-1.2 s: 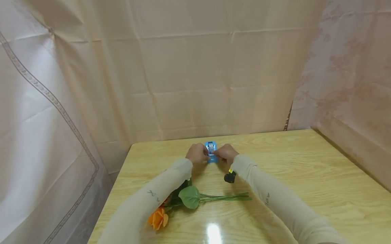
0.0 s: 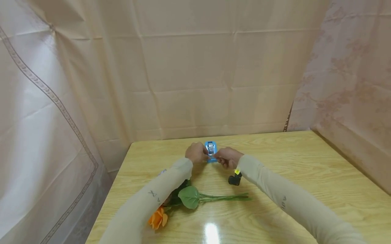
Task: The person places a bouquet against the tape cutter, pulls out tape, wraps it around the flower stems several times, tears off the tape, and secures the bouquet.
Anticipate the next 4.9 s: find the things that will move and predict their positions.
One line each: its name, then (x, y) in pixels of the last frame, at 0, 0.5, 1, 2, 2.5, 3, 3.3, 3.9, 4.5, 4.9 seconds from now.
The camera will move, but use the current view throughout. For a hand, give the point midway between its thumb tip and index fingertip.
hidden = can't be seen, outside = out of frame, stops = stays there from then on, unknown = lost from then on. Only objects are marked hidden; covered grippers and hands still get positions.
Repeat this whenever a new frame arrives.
strip of clear tape: (213, 155) (214, 157) (213, 160) (215, 166) (215, 170) (216, 173) (217, 175) (218, 181) (220, 189) (222, 196)
left hand: (210, 157) (210, 157) (210, 157) (211, 157) (210, 157) (210, 157) (211, 157) (211, 157) (211, 175) (208, 203)
right hand: (215, 158) (217, 161) (217, 165) (219, 175) (219, 183) (221, 190) (222, 194) (224, 203) (227, 206) (228, 206)

